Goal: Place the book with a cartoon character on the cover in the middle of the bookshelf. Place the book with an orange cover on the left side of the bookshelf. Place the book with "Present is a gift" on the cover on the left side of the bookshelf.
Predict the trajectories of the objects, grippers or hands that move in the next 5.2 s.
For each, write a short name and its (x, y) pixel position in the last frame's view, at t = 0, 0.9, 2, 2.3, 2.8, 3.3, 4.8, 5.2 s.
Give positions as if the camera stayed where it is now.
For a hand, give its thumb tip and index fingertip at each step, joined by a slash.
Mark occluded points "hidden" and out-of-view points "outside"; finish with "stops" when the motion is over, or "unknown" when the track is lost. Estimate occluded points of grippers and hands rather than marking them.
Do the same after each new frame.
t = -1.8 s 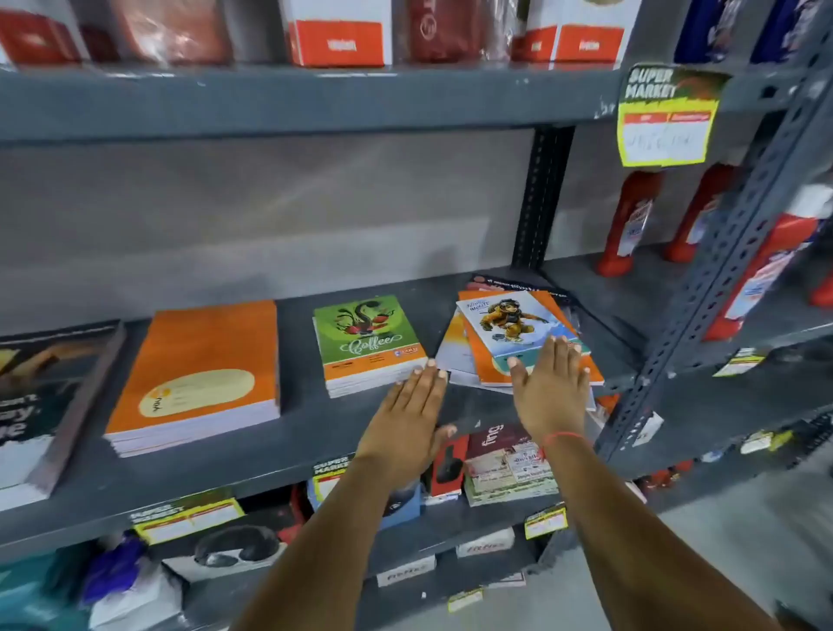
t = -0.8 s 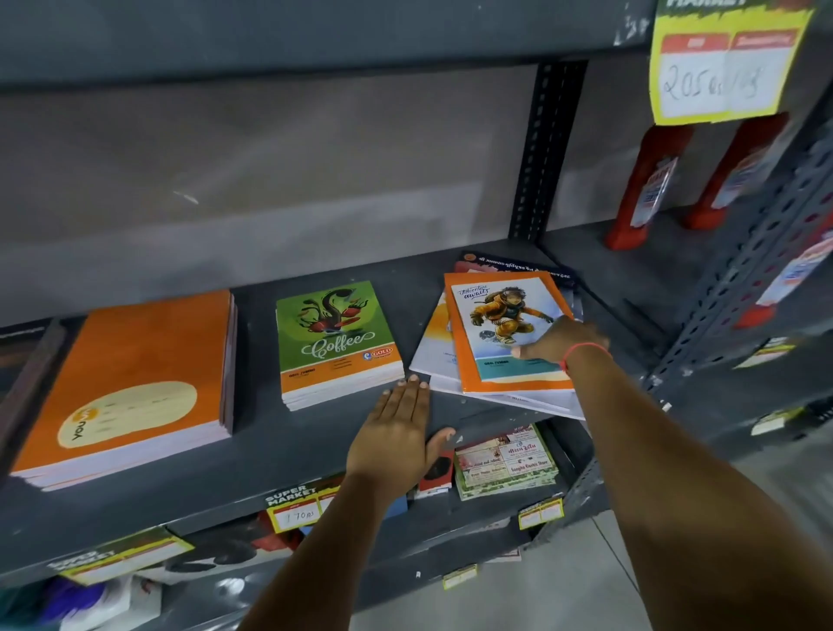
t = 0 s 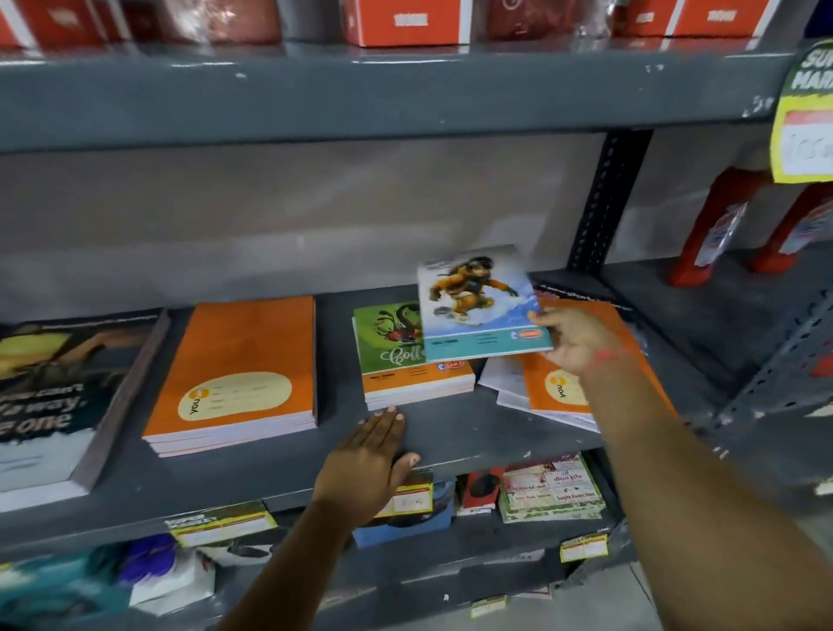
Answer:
small notebook with cartoon monkey cover: (479, 303) (405, 339) stops
orange notebook with oval label: (583, 362) (587, 353) (524, 296) (310, 320) (228, 367) stops
"Present is a gift" notebook: (508, 373) (508, 373) (508, 373) (508, 373) (508, 373) (508, 373) (565, 336) (388, 309)
left hand: (417, 449)/(402, 417) (479, 430)/(476, 436) (462, 340)/(467, 338) (243, 370)/(238, 362) (151, 417)/(142, 414) (319, 351)/(331, 352) (499, 350)/(491, 350) (284, 350)/(284, 350)
right hand: (526, 322)/(521, 318) (557, 346)/(568, 348) (604, 345)/(618, 352) (370, 351)/(370, 344) (292, 399)/(290, 400) (441, 341)/(439, 335) (639, 360)/(636, 362) (452, 335)/(462, 328)

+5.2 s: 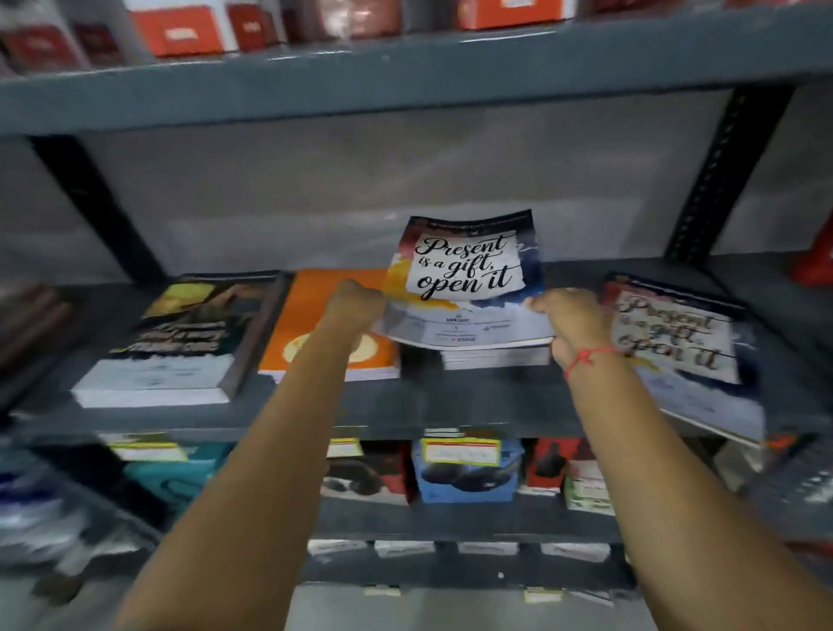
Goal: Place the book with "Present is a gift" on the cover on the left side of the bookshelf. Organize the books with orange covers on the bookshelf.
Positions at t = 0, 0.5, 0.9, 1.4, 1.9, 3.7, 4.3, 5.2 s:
"Present is a gift" notebook: (465, 280) (215, 322) (202, 338) (206, 343) (206, 343) (206, 343) hidden hidden
"Present is a gift" notebook: (677, 351) (677, 351) (677, 351) (677, 351) (660, 342) (235, 298) (223, 339) (234, 341)
stack of large notebooks: (186, 338) (186, 338) (186, 338) (186, 338) (186, 338) (186, 338) (186, 338) (247, 356)
right hand: (525, 303)/(535, 300) (226, 343)/(242, 342) (197, 362)/(217, 361) (310, 299)/(317, 307) (676, 361)/(677, 361) (247, 337)/(243, 329) (204, 364)/(236, 358) (225, 304)/(245, 313)

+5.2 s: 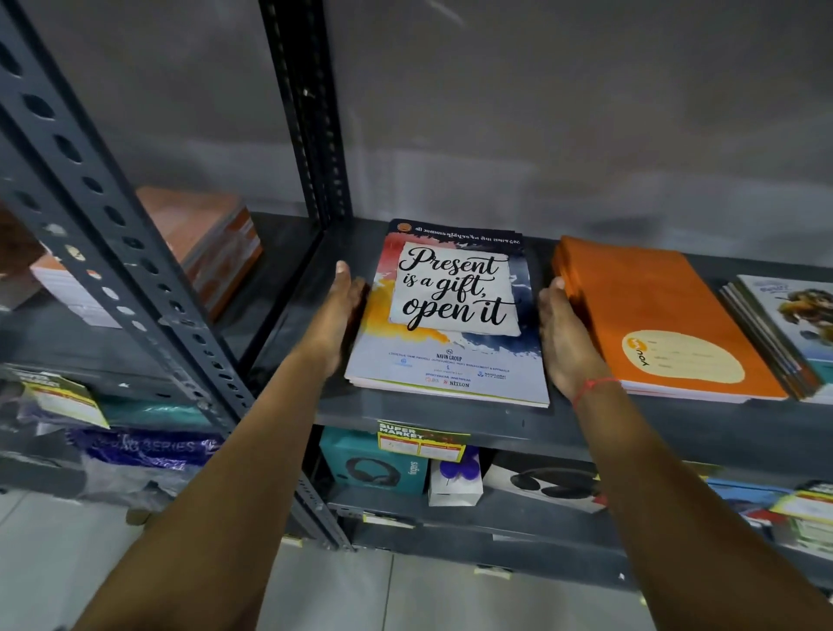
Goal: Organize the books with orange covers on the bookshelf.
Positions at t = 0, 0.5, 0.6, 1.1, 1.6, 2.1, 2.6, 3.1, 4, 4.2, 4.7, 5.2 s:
orange notebook with oval label: (661, 314) (661, 314) (661, 314) (661, 314) (661, 314) (661, 314) (661, 314) (661, 314) (660, 315) (655, 316) (646, 313) (646, 305)
"Present is a gift" notebook: (450, 310) (451, 308) (449, 307) (449, 305) (452, 299) (452, 296) (453, 293) (454, 293) (440, 292) stops
stack of large notebooks: (450, 328) (451, 326) (450, 325) (452, 322) (455, 317) (454, 316) (452, 314) (452, 314) (427, 314) stops
stack of orange notebooks: (659, 327) (659, 327) (659, 327) (659, 327) (659, 327) (659, 327) (659, 327) (659, 327) (658, 329) (653, 330) (643, 326) (641, 322)
left hand: (346, 261)/(369, 281) (361, 272)/(400, 300) (366, 321)/(380, 310) (373, 389)/(360, 329) (374, 376)/(362, 334) (375, 369)/(362, 333) (370, 370)/(362, 336) (370, 371)/(362, 334) (623, 351)/(581, 324) (619, 351)/(588, 329) (601, 385)/(587, 340) (603, 375)/(577, 341)
right hand: (547, 279)/(526, 287) (530, 285)/(499, 292) (539, 314)/(525, 305) (497, 393)/(538, 331) (506, 392)/(537, 340) (505, 387)/(534, 344) (515, 391)/(533, 342) (515, 387)/(535, 342) (732, 397)/(762, 343) (716, 403)/(736, 343) (728, 392)/(738, 346) (730, 387)/(744, 346)

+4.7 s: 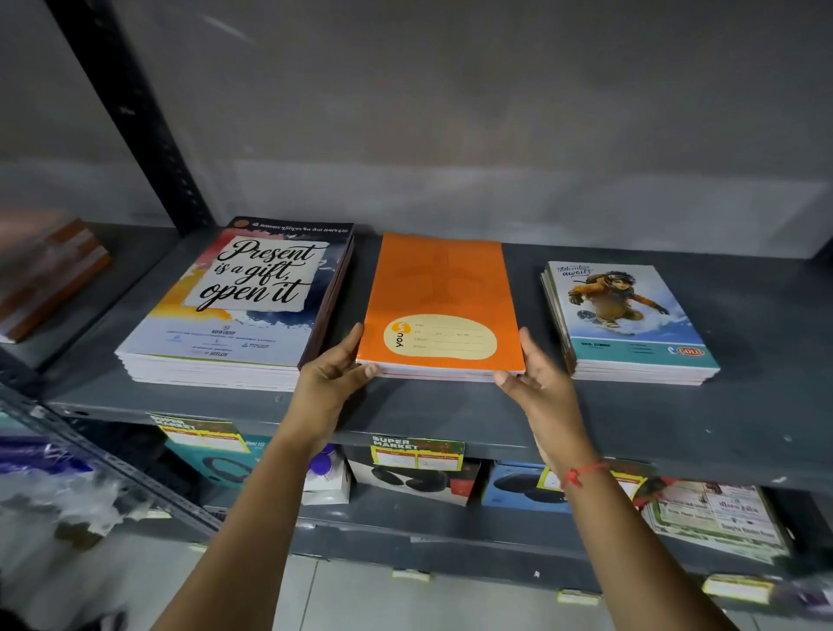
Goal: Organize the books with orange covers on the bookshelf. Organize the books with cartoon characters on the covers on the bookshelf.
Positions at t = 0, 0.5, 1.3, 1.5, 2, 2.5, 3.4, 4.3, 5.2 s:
small notebook with cartoon monkey cover: (626, 312) (626, 312) (626, 312) (626, 312) (626, 312) (604, 312) (604, 312) (615, 311) (607, 312)
stack of small notebooks: (625, 327) (625, 327) (625, 327) (625, 327) (625, 327) (600, 326) (599, 326) (610, 326) (601, 327)
left hand: (371, 371)/(364, 328) (373, 361)/(361, 330) (375, 354)/(361, 327) (380, 365)/(346, 323) (567, 329)/(544, 319) (561, 272)/(568, 282) (592, 368)/(562, 328) (592, 331)/(595, 333) (586, 359)/(586, 326)
right hand: (490, 372)/(517, 328) (493, 366)/(523, 327) (498, 365)/(515, 333) (510, 377)/(521, 344) (750, 339)/(720, 337) (705, 289)/(650, 309) (688, 370)/(689, 332) (721, 352)/(689, 357) (700, 367)/(683, 349)

